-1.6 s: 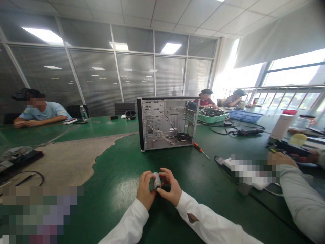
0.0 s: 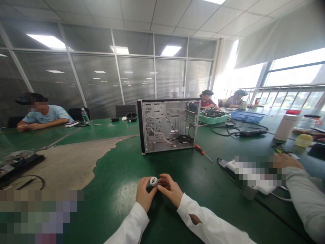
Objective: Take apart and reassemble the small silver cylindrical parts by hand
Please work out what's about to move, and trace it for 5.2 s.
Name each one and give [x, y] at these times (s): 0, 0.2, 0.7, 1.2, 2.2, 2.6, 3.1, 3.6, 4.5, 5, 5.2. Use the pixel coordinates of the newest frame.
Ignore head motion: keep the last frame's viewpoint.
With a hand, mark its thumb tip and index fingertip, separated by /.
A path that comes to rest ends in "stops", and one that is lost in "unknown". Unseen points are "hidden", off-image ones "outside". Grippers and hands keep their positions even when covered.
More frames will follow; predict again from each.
silver metal cylinder: [153, 183] [154, 184] [158, 185] [159, 186] [152, 182] [151, 182] [152, 183] [153, 185] [155, 186] [158, 187] [160, 187]
left hand: [157, 186]/[155, 180] [157, 186]/[156, 180] [159, 192]/[159, 182] [160, 191]/[160, 183] [147, 188]/[150, 176] [147, 189]/[150, 177] [147, 188]/[150, 177] [147, 188]/[151, 178] [148, 187]/[151, 179] [150, 191]/[154, 181] [151, 194]/[156, 182]
right hand: [160, 188]/[160, 178] [160, 188]/[160, 177] [162, 186]/[159, 181] [161, 183]/[159, 182] [175, 183]/[166, 176] [174, 184]/[166, 177] [173, 183]/[165, 177] [173, 183]/[165, 178] [175, 179]/[169, 172] [163, 196]/[157, 180] [163, 195]/[159, 178]

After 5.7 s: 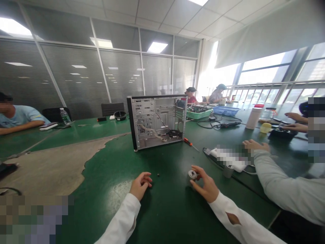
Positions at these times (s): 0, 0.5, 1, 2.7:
silver metal cylinder: [193, 176] [244, 179] [239, 180] [239, 180]
right hand: [194, 182]/[193, 168] [241, 181]/[246, 170] [181, 192]/[172, 179] unknown

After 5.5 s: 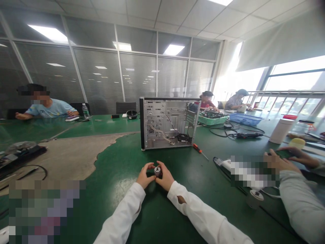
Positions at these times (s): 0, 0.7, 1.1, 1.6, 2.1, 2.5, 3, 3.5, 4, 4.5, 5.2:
left hand: [155, 178]/[153, 165] [157, 176]/[158, 167] [156, 173]/[154, 166] [150, 168]/[148, 166] [152, 169]/[150, 166] [152, 169]/[150, 166] [157, 176]/[153, 164] [157, 174]/[154, 164] [158, 174]/[154, 163] [158, 175]/[152, 162] [149, 165]/[152, 168]
right hand: [158, 179]/[157, 163] [159, 180]/[158, 164] [157, 181]/[158, 165] [156, 181]/[156, 167] [156, 183]/[155, 168] [157, 177]/[158, 168] [163, 166]/[162, 167] [164, 165]/[160, 169] unknown

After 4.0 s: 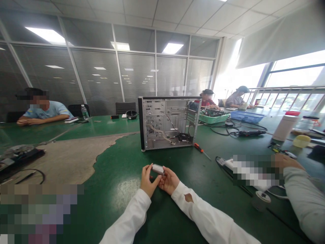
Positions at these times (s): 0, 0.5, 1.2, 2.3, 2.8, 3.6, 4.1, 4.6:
left hand: [159, 176]/[154, 164] [159, 177]/[152, 164] [149, 167]/[152, 169] [150, 166]/[154, 171] [149, 167]/[152, 169] [156, 174]/[146, 164] [156, 178]/[154, 164] [158, 178]/[165, 171]

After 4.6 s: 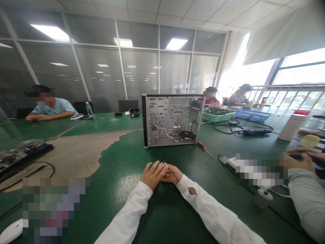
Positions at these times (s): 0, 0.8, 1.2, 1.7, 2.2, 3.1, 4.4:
silver metal cylinder: [164, 167] [165, 166] [166, 166] [163, 168] [162, 168] [160, 170] [159, 171]
left hand: [160, 173]/[168, 167] [160, 174]/[169, 168] [161, 174]/[169, 168] [167, 180]/[161, 162] [163, 176]/[156, 161] [162, 172]/[156, 164] [154, 176]/[157, 166]
right hand: [165, 164]/[162, 166] [166, 165]/[164, 165] [167, 165]/[164, 165] [166, 167]/[165, 163] [163, 176]/[167, 159] [163, 170]/[164, 161] [163, 175]/[161, 165]

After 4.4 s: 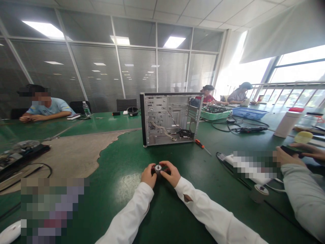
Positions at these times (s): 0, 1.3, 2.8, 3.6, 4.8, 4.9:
silver metal cylinder: [158, 169] [158, 171] [158, 172] [175, 180] [280, 213] [280, 213]
right hand: [162, 173]/[160, 164] [169, 171]/[168, 170] [177, 166]/[172, 161] [176, 185]/[174, 168] [243, 195]/[242, 183] [210, 189]/[203, 179]

